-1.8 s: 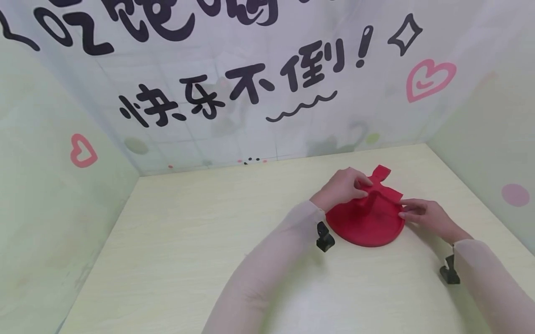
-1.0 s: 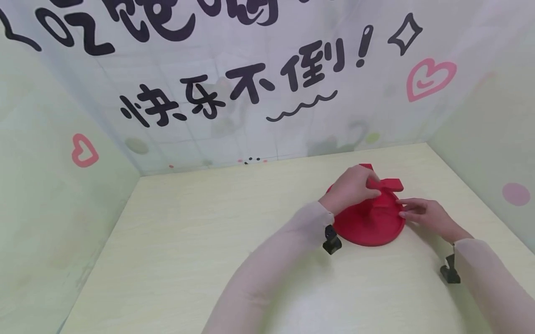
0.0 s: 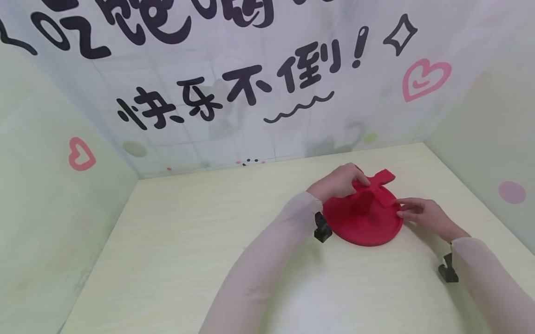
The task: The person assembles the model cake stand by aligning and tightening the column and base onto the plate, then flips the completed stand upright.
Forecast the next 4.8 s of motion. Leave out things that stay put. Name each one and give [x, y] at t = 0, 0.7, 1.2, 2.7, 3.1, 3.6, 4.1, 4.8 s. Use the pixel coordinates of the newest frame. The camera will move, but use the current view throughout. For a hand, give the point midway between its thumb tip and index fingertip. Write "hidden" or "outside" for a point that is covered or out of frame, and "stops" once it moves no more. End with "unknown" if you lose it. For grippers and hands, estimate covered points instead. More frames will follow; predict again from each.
left hand: [353, 189] [370, 191] [362, 192] [366, 192] [357, 191] [365, 190] stops

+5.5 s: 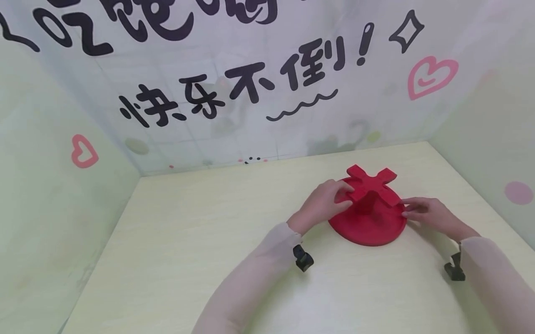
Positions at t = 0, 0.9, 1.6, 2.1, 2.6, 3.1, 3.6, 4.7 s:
red cross-shaped base with column: [373, 186] [373, 185] [372, 185] [371, 185] [369, 177] [368, 167] [366, 159] [356, 142]
round red plate: [366, 213] [366, 213] [366, 213] [365, 213] [365, 211] [364, 206] [363, 198] [363, 175]
left hand: [343, 198] [327, 222] [327, 226] [326, 226] [324, 223] [322, 215] [323, 202] [320, 166]
right hand: [391, 207] [390, 219] [390, 220] [390, 223] [390, 219] [391, 214] [391, 204] [392, 175]

